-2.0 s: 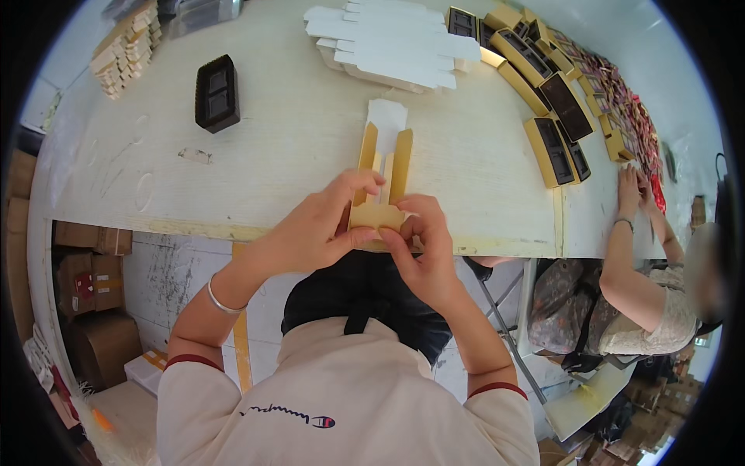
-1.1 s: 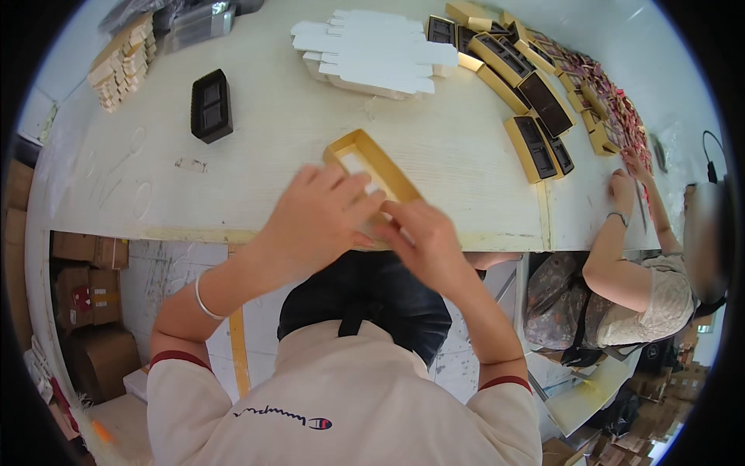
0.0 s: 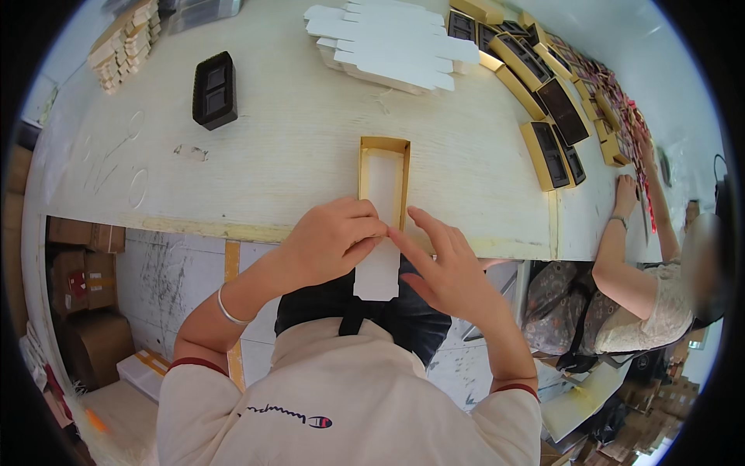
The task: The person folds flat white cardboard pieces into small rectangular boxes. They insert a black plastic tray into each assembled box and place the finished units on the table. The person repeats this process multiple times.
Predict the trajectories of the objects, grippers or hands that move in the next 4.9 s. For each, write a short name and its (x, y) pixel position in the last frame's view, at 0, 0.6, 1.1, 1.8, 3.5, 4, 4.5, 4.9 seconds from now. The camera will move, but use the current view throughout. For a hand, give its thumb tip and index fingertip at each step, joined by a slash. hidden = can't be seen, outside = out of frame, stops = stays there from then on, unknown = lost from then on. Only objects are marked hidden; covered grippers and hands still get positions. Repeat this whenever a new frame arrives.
gold and white cardboard box: (382, 192) (390, 187) (388, 187) (402, 176) (392, 192) (382, 185) (372, 187) (360, 189)
black plastic tray: (214, 89) (214, 89) (214, 89) (214, 89) (393, 185) (383, 179) (373, 182) (362, 184)
left hand: (375, 241)/(383, 233) (376, 233)/(376, 214) (365, 218)/(367, 199) (204, 113)/(203, 113) (362, 209)/(392, 150) (382, 232)/(402, 151) (360, 231)/(399, 161) (366, 198)/(387, 156)
right hand: (412, 266)/(396, 230) (392, 237)/(394, 219) (400, 244)/(394, 240) (423, 231)/(428, 226) (401, 217)/(403, 170) (412, 219)/(403, 196) (407, 230)/(387, 200) (360, 246)/(381, 201)

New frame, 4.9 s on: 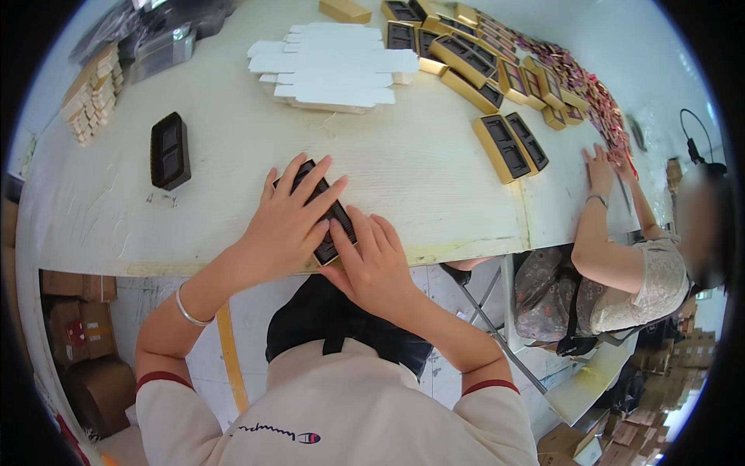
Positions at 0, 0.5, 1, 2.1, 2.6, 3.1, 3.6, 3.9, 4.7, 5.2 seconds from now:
gold and white cardboard box: (314, 216) (486, 93) (488, 101) stops
gold and white cardboard box: hidden (266, 56) (283, 43) (327, 225) (344, 251) (337, 260) (327, 244) (325, 248) (337, 233) (331, 225)
right hand: (325, 269)/(337, 223) (467, 125)/(483, 90) (365, 96)/(367, 96) (369, 269)/(365, 253) (354, 251)/(343, 214) (387, 275)/(383, 263) (368, 272)/(357, 255) (360, 253)/(362, 247) (364, 262)/(370, 252) (374, 281)/(355, 250)

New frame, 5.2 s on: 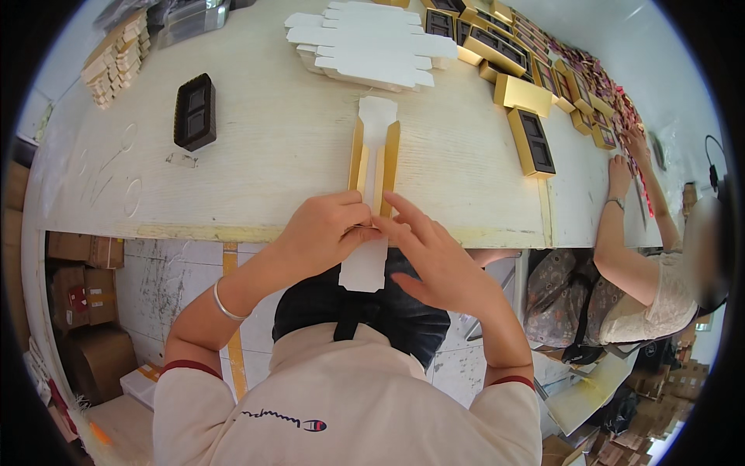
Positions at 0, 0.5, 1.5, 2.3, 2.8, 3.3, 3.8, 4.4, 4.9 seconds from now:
gold and white cardboard box: (371, 189) (377, 181) (372, 179) (370, 192) (370, 191) (370, 192) (357, 190) (370, 173) (365, 172)
black plastic tray: (194, 112) (194, 112) (194, 112) (194, 112) (194, 112) (194, 112) (194, 112) (192, 107) (277, 67)
left hand: (374, 236)/(364, 229) (375, 219)/(377, 195) (370, 215)/(366, 191) (368, 239)/(369, 234) (364, 235)/(372, 218) (366, 244)/(360, 233) (337, 204)/(358, 137) (361, 193)/(366, 139) (357, 198)/(355, 134)
right hand: (396, 262)/(382, 227) (389, 219)/(392, 205) (391, 231)/(394, 219) (387, 248)/(388, 231) (388, 240)/(385, 225) (385, 242)/(382, 234) (423, 206)/(400, 206) (208, 142)/(208, 134) (339, 51)/(358, 66)

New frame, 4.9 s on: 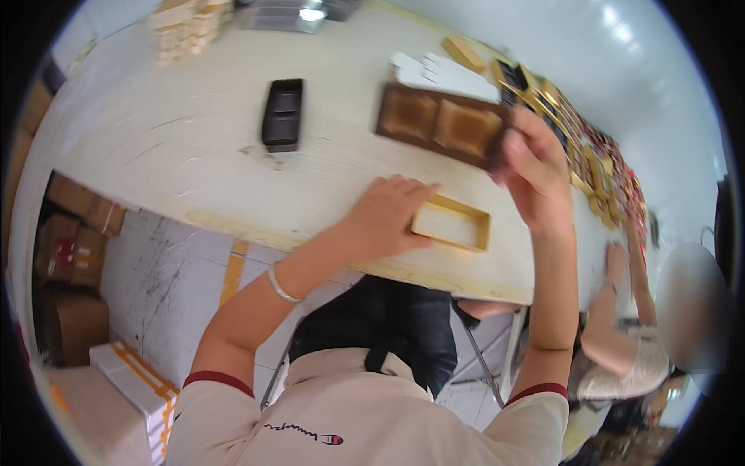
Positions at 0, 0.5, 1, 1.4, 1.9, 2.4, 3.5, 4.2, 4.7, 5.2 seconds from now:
gold and white cardboard box: (448, 224) (459, 242) (463, 241) (456, 234) (447, 225) (532, 225) (558, 221) stops
black plastic tray: (442, 125) (459, 233) (459, 234) (454, 228) (444, 221) (533, 221) (560, 217) stops
gold and white cardboard box: hidden hidden hidden hidden hidden (466, 106) (451, 136) (452, 130) (499, 235) (458, 237)
stack of flat white cardboard blanks: (442, 82) (442, 82) (442, 82) (442, 82) (442, 82) (442, 82) (444, 138) (448, 133) stops
left hand: (424, 242)/(437, 187) (411, 245)/(441, 191) (430, 268)/(462, 205) (417, 260)/(459, 210) (430, 262)/(442, 206) (425, 123)/(411, 84) (401, 187)/(408, 135) (425, 165)/(414, 141) (439, 278)/(458, 274) (427, 278)/(440, 264)
right hand: (492, 135)/(494, 148) (491, 244)/(493, 229) (468, 264)/(461, 237) (467, 264)/(451, 238) (418, 284)/(441, 241) (526, 258)/(537, 231) (474, 188)/(475, 171) (468, 176)/(464, 158) (503, 291)/(505, 288) (462, 289)/(468, 271)

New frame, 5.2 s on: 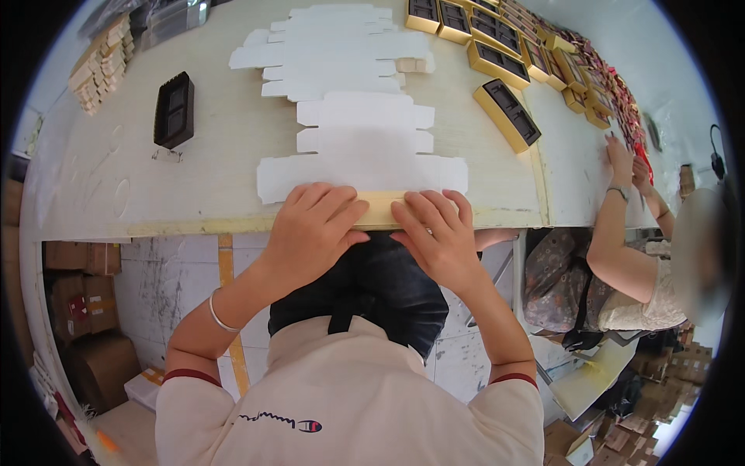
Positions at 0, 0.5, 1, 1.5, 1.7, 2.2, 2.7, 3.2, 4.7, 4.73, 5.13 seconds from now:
gold and white cardboard box: (363, 167) (362, 172) (362, 222) (373, 194) (362, 195) (373, 188) (375, 181) (387, 179) (409, 167) (410, 167) (415, 173)
left hand: (354, 224)/(360, 204) (357, 204)/(357, 191) (331, 216)/(341, 193) (363, 157)/(375, 157) (350, 168)/(352, 176) (357, 212)/(356, 194) (350, 232)/(363, 197) (372, 223)/(384, 195) (401, 216)/(416, 193) (399, 216)/(412, 194) (396, 228)/(385, 217)
right hand: (407, 228)/(401, 204) (401, 206)/(401, 198) (397, 280)/(391, 230) (392, 217)/(396, 209) (389, 218)/(387, 202) (390, 215)/(388, 206) (377, 245)/(376, 213) (380, 225)/(396, 218) (416, 229)/(416, 202) (418, 227)/(417, 201) (410, 240)/(400, 221)

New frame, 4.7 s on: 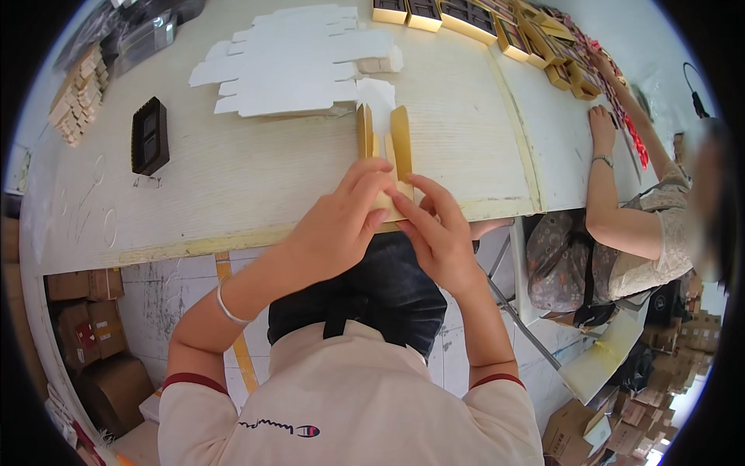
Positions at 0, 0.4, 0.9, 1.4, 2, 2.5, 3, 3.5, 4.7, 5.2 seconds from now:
gold and white cardboard box: (384, 163) (390, 169) (369, 171) (363, 176) (362, 173) (361, 165) (359, 172) (338, 192) (337, 185) (337, 209)
black plastic tray: (149, 136) (149, 136) (149, 136) (149, 136) (149, 136) (149, 136) (149, 136) (149, 136) (366, 133) (340, 200)
left hand: (381, 215)/(391, 191) (380, 227)/(367, 217) (365, 229)/(366, 205) (355, 229)/(355, 212) (368, 228)/(374, 207) (366, 215)/(362, 203) (366, 238)/(369, 203) (328, 225)/(321, 159) (321, 220)/(310, 161) (311, 231)/(317, 153)
right hand: (404, 223)/(399, 197) (397, 237)/(384, 219) (396, 239)/(392, 214) (386, 226)/(392, 213) (399, 240)/(394, 225) (385, 215)/(379, 198) (391, 226)/(395, 218) (375, 221)/(370, 201) (451, 122)/(423, 127) (396, 209)/(395, 165)

